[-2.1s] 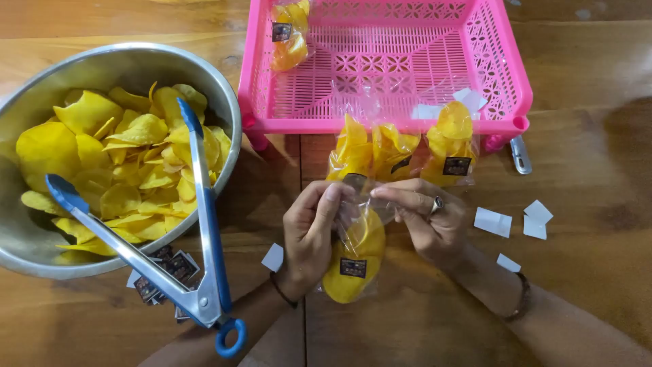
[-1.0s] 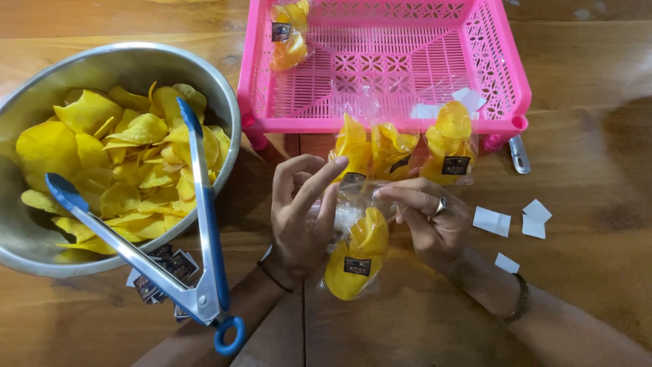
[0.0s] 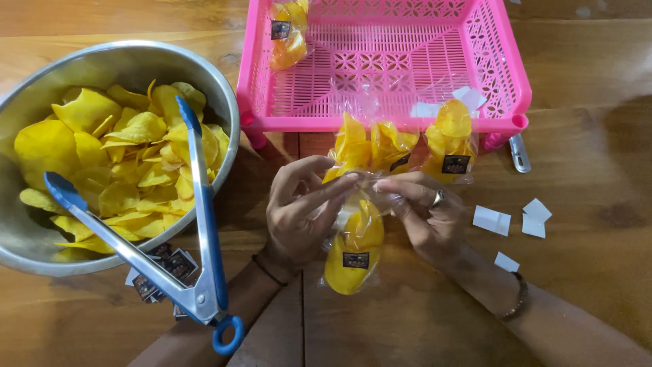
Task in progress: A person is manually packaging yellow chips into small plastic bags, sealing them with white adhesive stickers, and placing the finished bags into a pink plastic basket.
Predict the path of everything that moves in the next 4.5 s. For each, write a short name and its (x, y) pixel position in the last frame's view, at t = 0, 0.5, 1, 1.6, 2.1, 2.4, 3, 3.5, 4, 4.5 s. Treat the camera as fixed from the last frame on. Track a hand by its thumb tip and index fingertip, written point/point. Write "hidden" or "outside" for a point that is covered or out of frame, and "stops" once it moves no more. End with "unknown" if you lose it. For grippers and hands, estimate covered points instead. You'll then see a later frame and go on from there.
small clear bag of yellow chips with black label: (356, 245) (354, 234) (353, 233) (353, 233) (351, 231) (350, 230) (352, 230) stops
left hand: (343, 185)/(353, 176) (343, 181)/(350, 173) (341, 181)/(350, 174) (338, 179)/(349, 170) (323, 178)/(345, 172) (324, 178)/(345, 169) (334, 183)/(350, 166) (338, 182)/(344, 166) (334, 179)/(341, 163) (332, 178)/(343, 166)
right hand: (389, 192)/(379, 180) (391, 184)/(390, 174) (391, 183)/(388, 175) (391, 182)/(388, 174) (394, 184)/(384, 180) (397, 183)/(383, 177) (383, 187)/(386, 171) (384, 180)/(388, 169) (386, 180)/(389, 171) (385, 180)/(387, 174)

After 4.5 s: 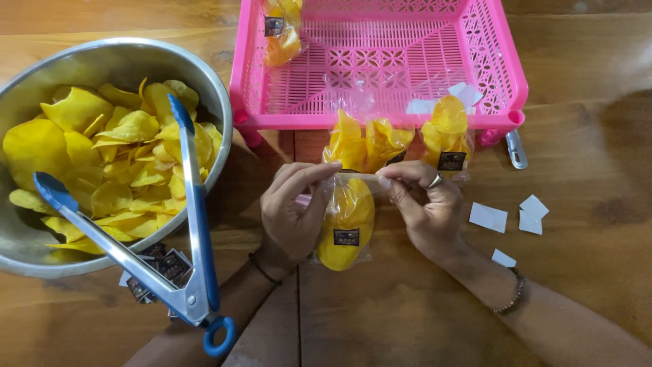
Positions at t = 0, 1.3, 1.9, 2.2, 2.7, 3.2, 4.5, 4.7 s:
left hand: (327, 176)/(337, 164) (323, 183)/(331, 180) (344, 186)/(339, 187) (346, 189)/(341, 192) (357, 197)/(350, 193) (355, 195)/(349, 196) (345, 192)/(344, 193) (337, 190)/(341, 191)
right hand: (381, 178)/(382, 172) (381, 181)/(376, 180) (387, 185)/(373, 181) (371, 191)/(366, 180) (369, 191)/(367, 188) (369, 189)/(366, 189) (355, 226)/(365, 194) (358, 220)/(364, 189)

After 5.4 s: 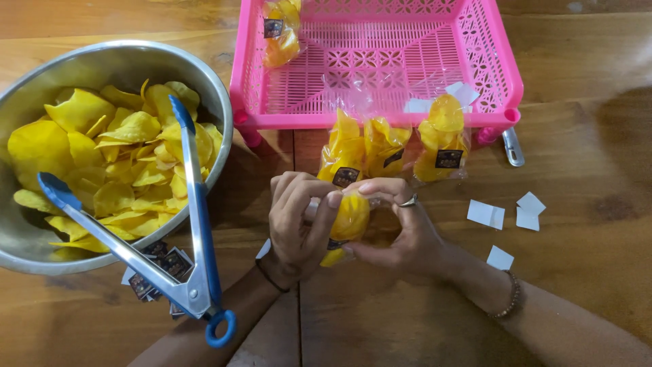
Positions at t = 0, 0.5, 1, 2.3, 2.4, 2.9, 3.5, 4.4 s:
small clear bag of yellow chips with black label: (345, 224) (346, 227) (348, 230) (421, 132) (423, 87) (335, 38) (319, 34) (313, 32)
left hand: (334, 194)/(336, 198) (321, 193)/(338, 185) (309, 182)/(324, 195) (339, 200)/(345, 211) (341, 201)/(347, 211) (345, 202)/(346, 212) (348, 202)/(349, 211) (346, 193)/(333, 183)
right hand: (336, 254)/(359, 192) (347, 253)/(372, 193) (351, 255)/(373, 192) (446, 145)/(480, 79) (444, 92)/(479, 27) (325, 25)/(339, 4) (312, 27)/(326, 10) outside

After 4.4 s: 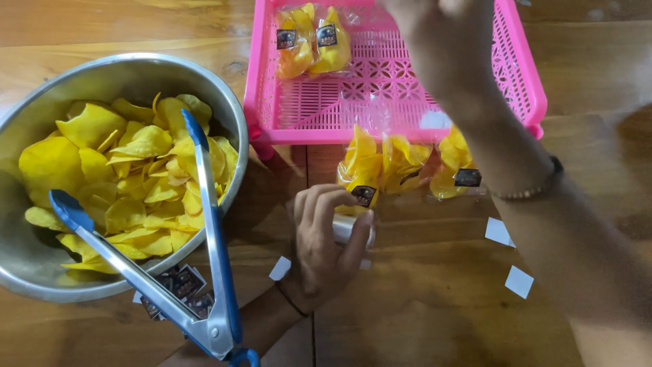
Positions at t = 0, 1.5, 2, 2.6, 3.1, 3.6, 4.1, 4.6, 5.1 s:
small clear bag of yellow chips with black label: (360, 168) (354, 206) (365, 221) (370, 217) (372, 218) (369, 211) (372, 211) (380, 214) (376, 215)
left hand: (367, 214)/(354, 203) (377, 214)/(340, 177) (384, 229)/(361, 192) (354, 223)/(364, 187) (391, 241)/(365, 188) (370, 236)/(367, 215) (368, 227)/(360, 224) (378, 226)/(385, 214) (367, 225)/(384, 215)
right hand: outside/(398, 9) (385, 231)/(392, 209) (393, 255)/(391, 236) (398, 257)/(415, 260) (393, 231)/(396, 218) (422, 220)/(408, 212) (406, 221)/(411, 215) (423, 224)/(420, 214) (407, 242)/(414, 233)

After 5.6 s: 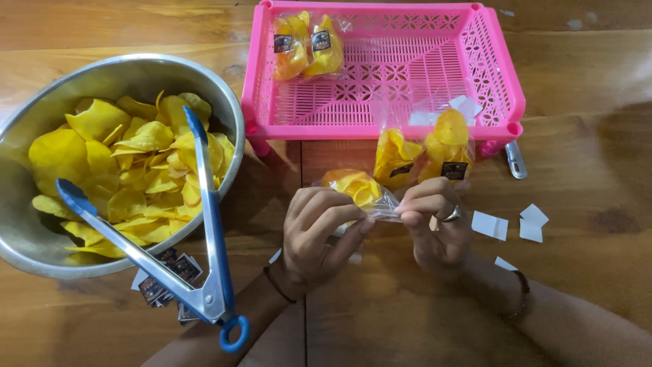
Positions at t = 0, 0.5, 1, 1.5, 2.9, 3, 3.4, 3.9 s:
left hand: (369, 220)/(364, 216) (353, 208)/(352, 204) (348, 205)/(351, 206) (344, 200)/(352, 202) (316, 186)/(340, 178) (322, 189)/(352, 190) (342, 195)/(358, 202) (352, 212)/(366, 214)
right hand: (407, 215)/(396, 213) (380, 212)/(380, 205) (391, 209)/(386, 202) (394, 211)/(397, 195) (394, 193)/(387, 192) (394, 192)/(387, 191) (396, 192)/(388, 189) (397, 190)/(390, 186)

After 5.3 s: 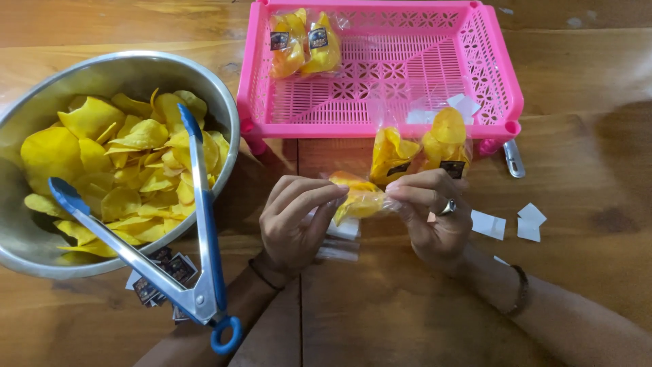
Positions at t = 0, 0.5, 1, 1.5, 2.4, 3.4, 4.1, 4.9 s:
small clear bag of yellow chips with black label: (358, 197) (358, 196) (360, 197) (362, 199) (365, 208) (368, 206) (363, 194) (364, 189)
left hand: (340, 193)/(347, 187) (336, 194)/(344, 186) (328, 201)/(352, 214) (330, 201)/(360, 201) (347, 192)/(349, 189) (371, 232)/(356, 187) (368, 210)/(351, 172) (367, 210)/(347, 166)
right hand: (391, 198)/(389, 191) (394, 194)/(390, 186) (405, 198)/(385, 204) (401, 190)/(389, 189) (391, 197)/(386, 192) (393, 190)/(391, 182) (392, 200)/(381, 169) (367, 220)/(378, 167)

